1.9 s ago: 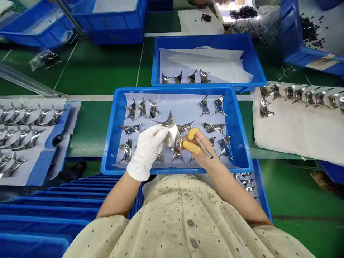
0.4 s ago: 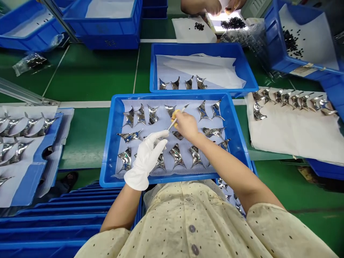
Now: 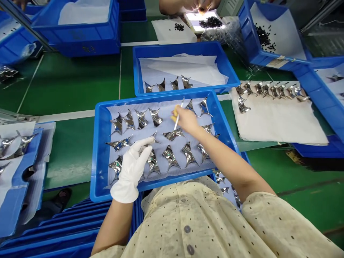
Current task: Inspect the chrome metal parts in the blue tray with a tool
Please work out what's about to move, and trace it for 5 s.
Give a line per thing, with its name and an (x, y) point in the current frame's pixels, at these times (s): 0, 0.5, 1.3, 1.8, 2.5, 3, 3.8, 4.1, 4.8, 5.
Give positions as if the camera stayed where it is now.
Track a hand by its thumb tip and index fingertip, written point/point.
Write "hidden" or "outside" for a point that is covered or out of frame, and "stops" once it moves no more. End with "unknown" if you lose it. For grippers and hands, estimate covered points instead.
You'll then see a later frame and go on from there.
thin silver hand tool: (178, 117) (193, 131) (195, 144) (195, 157) (192, 142) (197, 152) (176, 116) (203, 112) (208, 133) (194, 142)
pointed chrome metal part: (190, 108) (178, 128) (170, 143) (167, 149) (167, 150) (159, 146) (169, 113) stops
pointed chrome metal part: (204, 107) (204, 107) (204, 107) (204, 107) (204, 107) (204, 107) (204, 107) (207, 108) (180, 142) (172, 142)
left hand: (151, 146)/(152, 140) (171, 144)/(170, 128) (180, 153)/(170, 155) (163, 146)/(161, 159) (168, 150)/(164, 154) (158, 137)/(157, 143) (148, 141)/(150, 136) (155, 140)/(157, 135) (175, 148)/(174, 150) (174, 151)/(171, 153)
right hand: (174, 118)/(173, 114) (187, 129)/(189, 125) (177, 144)/(186, 137) (173, 162)/(184, 147) (174, 135)/(169, 140) (177, 156)/(178, 149) (173, 119)/(174, 114) (208, 110)/(203, 109) (191, 131)/(191, 134) (178, 145)/(188, 138)

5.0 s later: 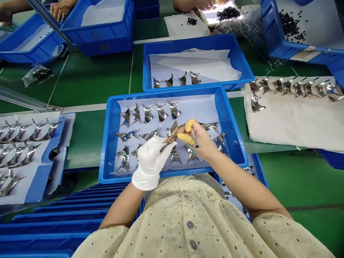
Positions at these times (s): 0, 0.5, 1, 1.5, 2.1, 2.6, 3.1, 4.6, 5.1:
thin silver hand tool: (194, 136) (191, 144) (195, 153) (189, 135) (195, 145) (195, 111) (201, 118) (190, 147) (184, 152)
pointed chrome metal part: (171, 134) (167, 139) (168, 143) (169, 149) (158, 137) (187, 106) (186, 109) stops
pointed chrome metal part: (210, 127) (210, 127) (210, 127) (210, 127) (210, 127) (205, 127) (200, 127) (178, 137) (160, 141)
left hand: (174, 144)/(171, 145) (165, 141)/(165, 142) (166, 142)/(165, 154) (174, 152)/(166, 155) (159, 133)/(161, 136) (153, 134)/(156, 128) (158, 133)/(161, 128) (169, 143)/(173, 141) (157, 141)/(161, 143)
right hand: (177, 138)/(188, 132) (173, 141)/(185, 138) (179, 147)/(182, 137) (173, 128)/(169, 133) (175, 147)/(176, 139) (193, 114)/(192, 110) (196, 125)/(199, 118) (172, 143)/(185, 141) (175, 152)/(177, 143)

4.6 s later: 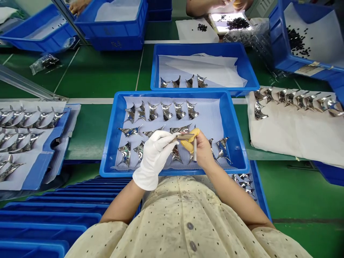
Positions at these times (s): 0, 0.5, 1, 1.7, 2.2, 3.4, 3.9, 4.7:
thin silver hand tool: (195, 147) (189, 152) (186, 143) (185, 149) (186, 150) (185, 151) (186, 152) (195, 150)
pointed chrome metal part: (183, 137) (164, 139) (168, 146) (173, 148) (174, 149) (175, 150) (176, 151) (179, 144)
left hand: (175, 142)/(179, 139) (165, 138)/(167, 141) (167, 143)/(171, 148) (171, 146)/(176, 144) (171, 148)/(178, 143) (174, 149)/(180, 148) (175, 151)/(182, 147) (175, 144)/(178, 145)
right hand: (179, 142)/(190, 141) (180, 151)/(183, 142) (193, 146)/(184, 129) (182, 149)/(175, 144) (181, 151)/(175, 144) (182, 150)/(175, 145) (183, 151)/(177, 147) (194, 136)/(199, 139)

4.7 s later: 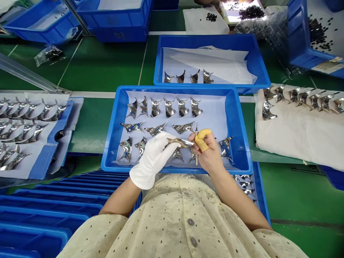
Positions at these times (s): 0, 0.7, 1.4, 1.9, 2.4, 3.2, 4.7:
thin silver hand tool: (197, 149) (209, 147) (204, 134) (207, 147) (228, 138) (197, 130) (197, 149)
pointed chrome metal part: (181, 143) (178, 138) (182, 142) (170, 131) (189, 126) (209, 107) (209, 107)
pointed chrome metal part: (183, 128) (183, 128) (183, 128) (183, 128) (183, 128) (183, 128) (174, 135)
left hand: (176, 142)/(180, 144) (179, 145)/(176, 146) (177, 153)/(176, 155) (167, 141)/(164, 137) (177, 139)/(177, 134) (165, 134)/(168, 130) (176, 145)/(177, 141)
right hand: (197, 135)/(201, 138) (184, 137)/(194, 131) (184, 125)/(192, 123) (190, 142)/(190, 136) (201, 129)/(210, 125) (191, 130)/(194, 124) (181, 140)/(180, 136)

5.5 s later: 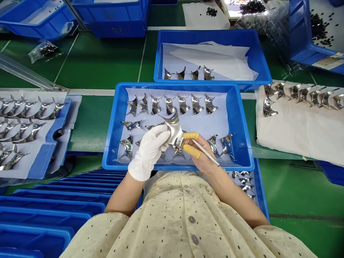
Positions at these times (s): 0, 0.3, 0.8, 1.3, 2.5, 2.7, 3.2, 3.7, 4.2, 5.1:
thin silver hand tool: (205, 151) (209, 148) (198, 154) (242, 138) (155, 130) (147, 127) (157, 115) (174, 127) (201, 137) (200, 148)
pointed chrome metal part: (174, 130) (172, 133) (179, 141) (219, 113) (220, 105) stops
pointed chrome metal part: (132, 125) (132, 125) (132, 125) (132, 125) (132, 125) (131, 124) (125, 126) (144, 127) (165, 129) (171, 135)
pointed chrome metal part: (154, 127) (154, 127) (154, 127) (154, 127) (148, 126) (149, 127) (151, 127) (164, 125) hidden hidden
left hand: (170, 131)/(170, 135) (171, 129)/(171, 127) (173, 134)/(180, 133) (179, 132)/(184, 127) (79, 131)/(90, 140) (80, 136)/(93, 144) (126, 129)/(126, 129) unknown
right hand: (184, 147)/(184, 140) (189, 148)/(187, 137) (179, 149)/(182, 146) (219, 126)/(230, 125) (149, 128)/(149, 128) (142, 120)/(141, 123) (144, 121)/(150, 116) (175, 124)/(175, 119) (184, 129)/(186, 128) (180, 142)/(181, 133)

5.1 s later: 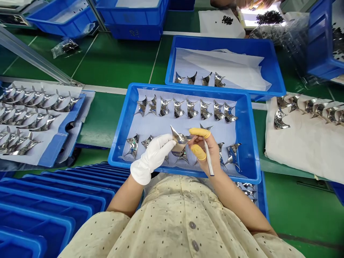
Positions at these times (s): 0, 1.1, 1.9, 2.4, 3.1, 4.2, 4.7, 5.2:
thin silver hand tool: (208, 156) (206, 150) (152, 132) (205, 134) (201, 146) (191, 153) (192, 158) (190, 150)
pointed chrome metal part: (180, 139) (165, 134) (139, 124) (142, 123) stops
pointed chrome metal part: hidden (200, 132) (200, 132) (197, 132) hidden (172, 136) (163, 142) (171, 148)
left hand: (177, 141)/(175, 147) (164, 131)/(165, 133) (110, 134)/(115, 131) (124, 127)/(130, 125) (191, 140)/(195, 138) (171, 143)/(173, 139) (160, 140)/(167, 137) (165, 147)/(172, 149)
right hand: (189, 147)/(189, 138) (186, 149)/(187, 140) (151, 129)/(148, 131) (198, 131)/(203, 129) (198, 139)/(200, 134) (176, 142)/(178, 144) (192, 156)/(181, 141) (185, 151)/(177, 144)

